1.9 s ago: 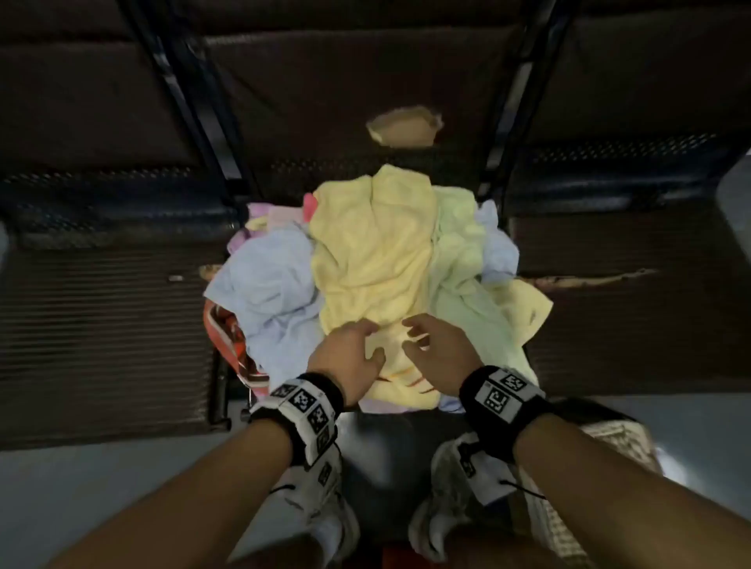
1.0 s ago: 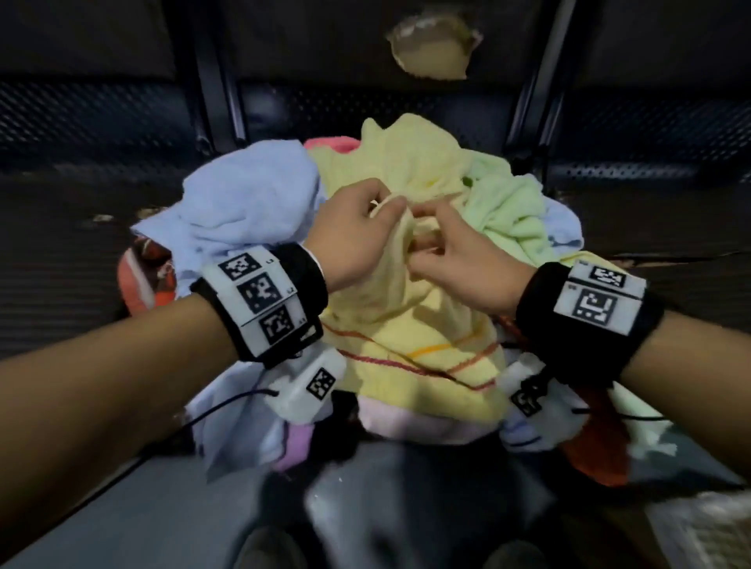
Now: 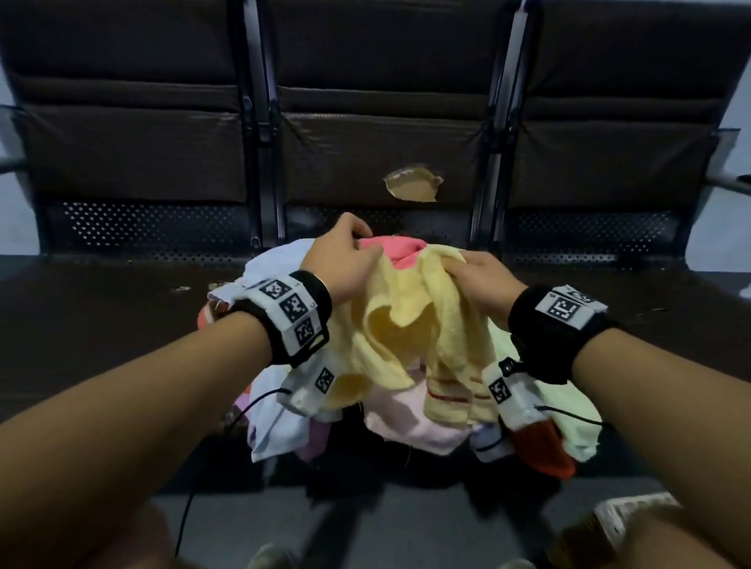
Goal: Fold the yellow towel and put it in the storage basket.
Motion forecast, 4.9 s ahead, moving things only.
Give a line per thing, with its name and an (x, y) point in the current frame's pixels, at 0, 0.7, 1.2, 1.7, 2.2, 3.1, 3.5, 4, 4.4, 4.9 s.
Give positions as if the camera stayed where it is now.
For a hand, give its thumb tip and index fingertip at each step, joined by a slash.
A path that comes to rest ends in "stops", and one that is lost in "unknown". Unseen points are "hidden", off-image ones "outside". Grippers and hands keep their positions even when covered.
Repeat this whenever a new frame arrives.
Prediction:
yellow towel with red stripes: (408, 328) (408, 351) (404, 346) (390, 337) (380, 338) (367, 335) (375, 305) (398, 283) (406, 264) (401, 260)
left hand: (378, 245)/(376, 240) (380, 255)/(385, 271) (391, 293)/(394, 292) (328, 249)/(336, 226) (325, 233)/(344, 238) (296, 243)/(316, 244) (251, 217)/(273, 230) (308, 199)/(311, 174) (327, 145)/(320, 150) (312, 104)/(302, 129)
right hand: (440, 258)/(427, 266) (410, 293)/(411, 275) (413, 269)/(409, 279) (438, 301)/(428, 278) (445, 342)/(414, 357) (401, 341)/(441, 355) (451, 279)/(445, 285) (505, 201)/(491, 190) (521, 186)/(505, 201) (497, 206)/(494, 212)

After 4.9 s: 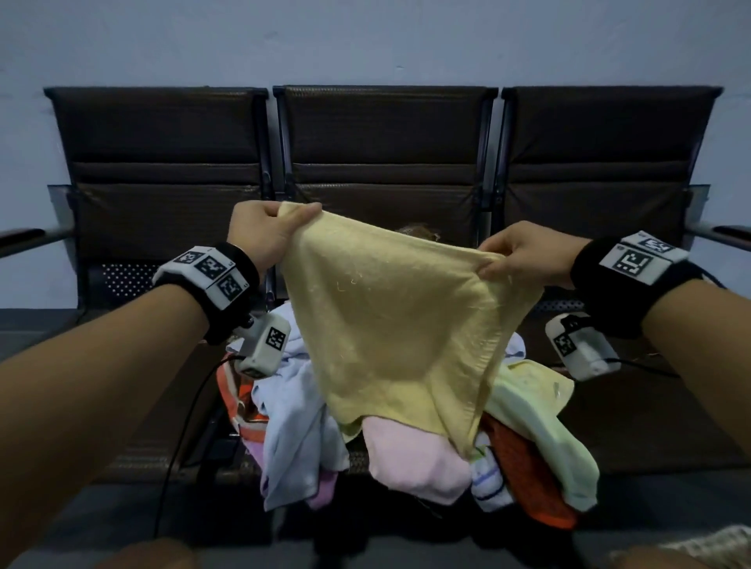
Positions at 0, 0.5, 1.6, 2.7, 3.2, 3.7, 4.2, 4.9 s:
yellow towel with red stripes: (397, 323) (407, 322) (411, 299) (398, 364) (394, 360) (395, 362) (389, 374) (474, 334)
left hand: (322, 202)/(314, 217) (391, 190)/(390, 222) (380, 210)/(381, 216) (368, 321)/(364, 339) (379, 365)/(376, 353) (368, 359)/(360, 368) (359, 346)/(337, 370) (467, 306)/(465, 312)
right hand: (477, 275)/(475, 281) (437, 224)/(437, 242) (456, 227)/(451, 239) (421, 337)/(424, 341) (409, 388)/(411, 367) (421, 397)/(422, 370) (421, 362)/(436, 376) (472, 336)/(483, 314)

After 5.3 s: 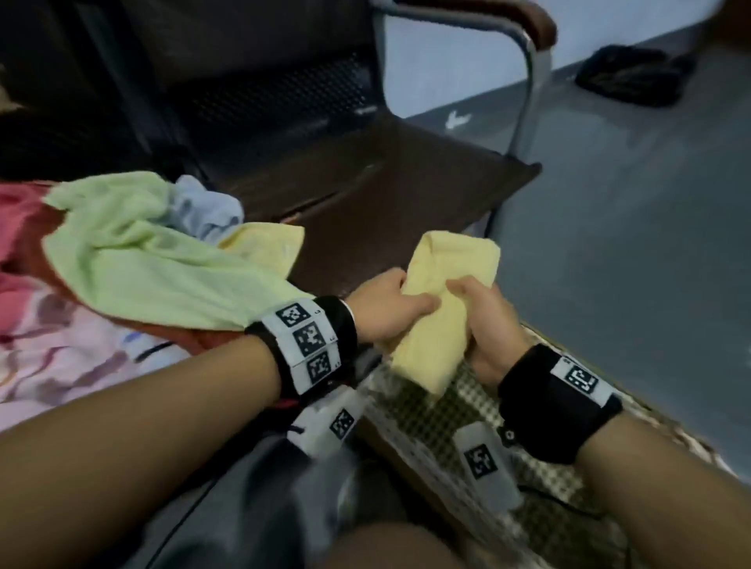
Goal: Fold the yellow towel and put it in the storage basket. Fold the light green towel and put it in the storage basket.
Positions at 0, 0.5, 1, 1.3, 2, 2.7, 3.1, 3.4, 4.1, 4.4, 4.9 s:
yellow towel with red stripes: (444, 307) (438, 366) (434, 405) (421, 401) stops
light green towel: (153, 258) (153, 258) (153, 258) (153, 258) (86, 247) (18, 301) outside outside outside outside outside

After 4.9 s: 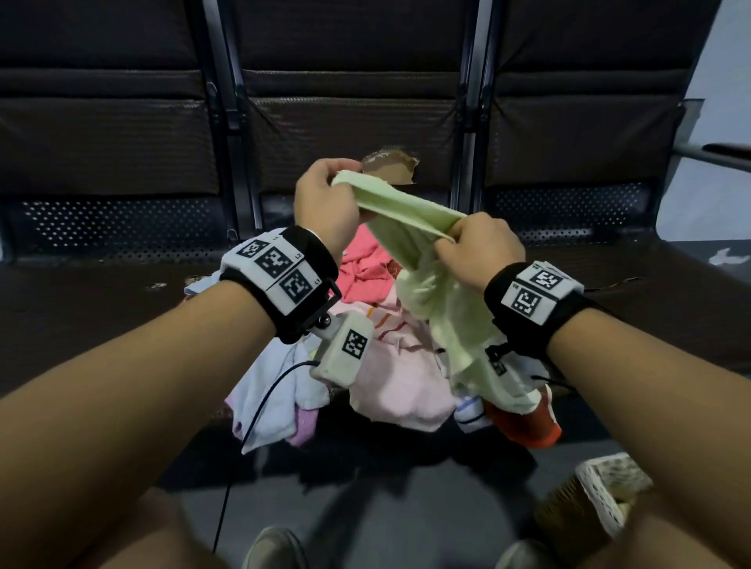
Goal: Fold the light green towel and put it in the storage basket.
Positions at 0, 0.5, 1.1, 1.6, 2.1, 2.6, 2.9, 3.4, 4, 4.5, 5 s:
light green towel: (440, 287) (403, 285) (395, 302) (398, 318) (408, 319) (404, 294) (403, 255) (407, 233) (415, 248) (447, 177) (427, 285)
left hand: (341, 201)/(360, 173) (291, 186)/(307, 167) (324, 222)/(318, 223) (284, 247)/(289, 239) (307, 267)/(319, 259) (318, 240)/(295, 235) (284, 137)/(299, 159) (360, 69)/(361, 102) (395, 160)/(400, 140) (431, 80)/(436, 82) (386, 276)/(382, 285)
right hand: (440, 241)/(448, 254) (446, 243)/(449, 250) (439, 265)/(456, 263) (467, 290)/(480, 303) (509, 262)/(502, 266) (532, 207)/(517, 204) (529, 176)/(526, 199) (458, 124)/(450, 135) (447, 144)/(414, 127) (501, 107)/(510, 110) (455, 301)/(465, 302)

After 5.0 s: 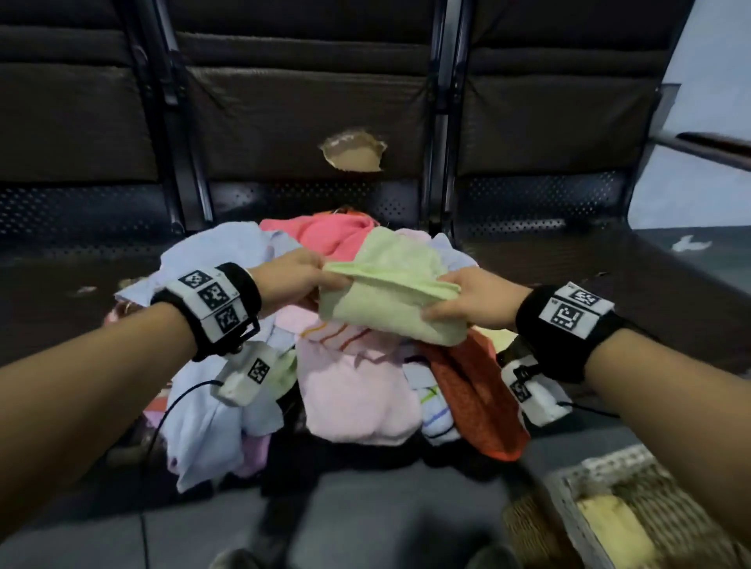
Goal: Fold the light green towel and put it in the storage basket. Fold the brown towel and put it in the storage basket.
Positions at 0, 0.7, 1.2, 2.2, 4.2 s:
light green towel: (393, 287) (393, 293) (390, 298) (393, 315) outside
left hand: (345, 283)/(342, 291) (352, 259)/(360, 250) (357, 343)/(365, 296) (368, 297)/(351, 318) outside/(665, 565)
right hand: (422, 312)/(434, 311) (426, 267)/(423, 268) (417, 353)/(412, 314) (420, 300)/(436, 295) outside

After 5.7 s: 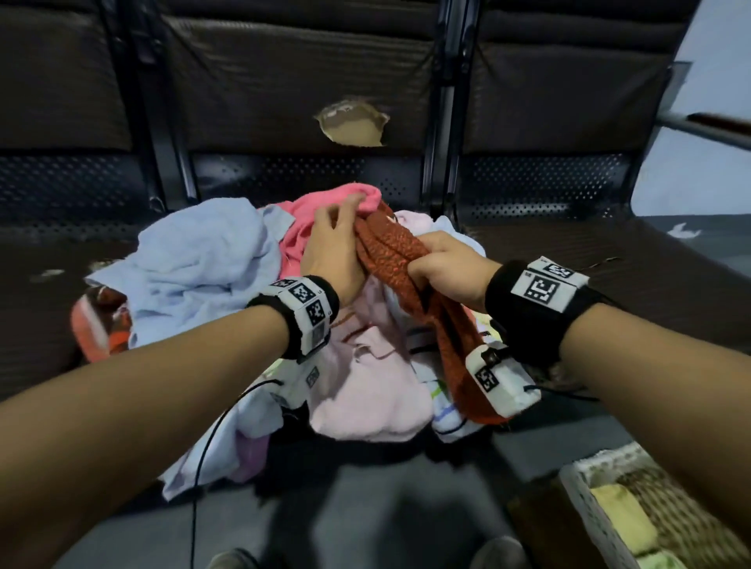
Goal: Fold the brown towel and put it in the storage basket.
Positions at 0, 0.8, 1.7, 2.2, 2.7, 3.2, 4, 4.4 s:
rust-brown towel with white trim: (428, 305) (419, 254) (384, 299) (378, 329) (389, 331) (395, 340) (381, 289) (353, 298)
left hand: (366, 250)/(367, 202) (367, 254)/(350, 262) (370, 200)/(342, 199) (385, 220)/(362, 251) (399, 274)/(383, 236) (359, 235)/(374, 234) (303, 178)/(324, 166) (289, 150)/(314, 134)
right hand: (416, 279)/(406, 281) (438, 196)/(434, 167) (401, 191)/(390, 207) (394, 252)/(394, 260) (420, 216)/(405, 238) (405, 252)/(408, 251) (438, 185)/(425, 168) (403, 263)/(380, 273)

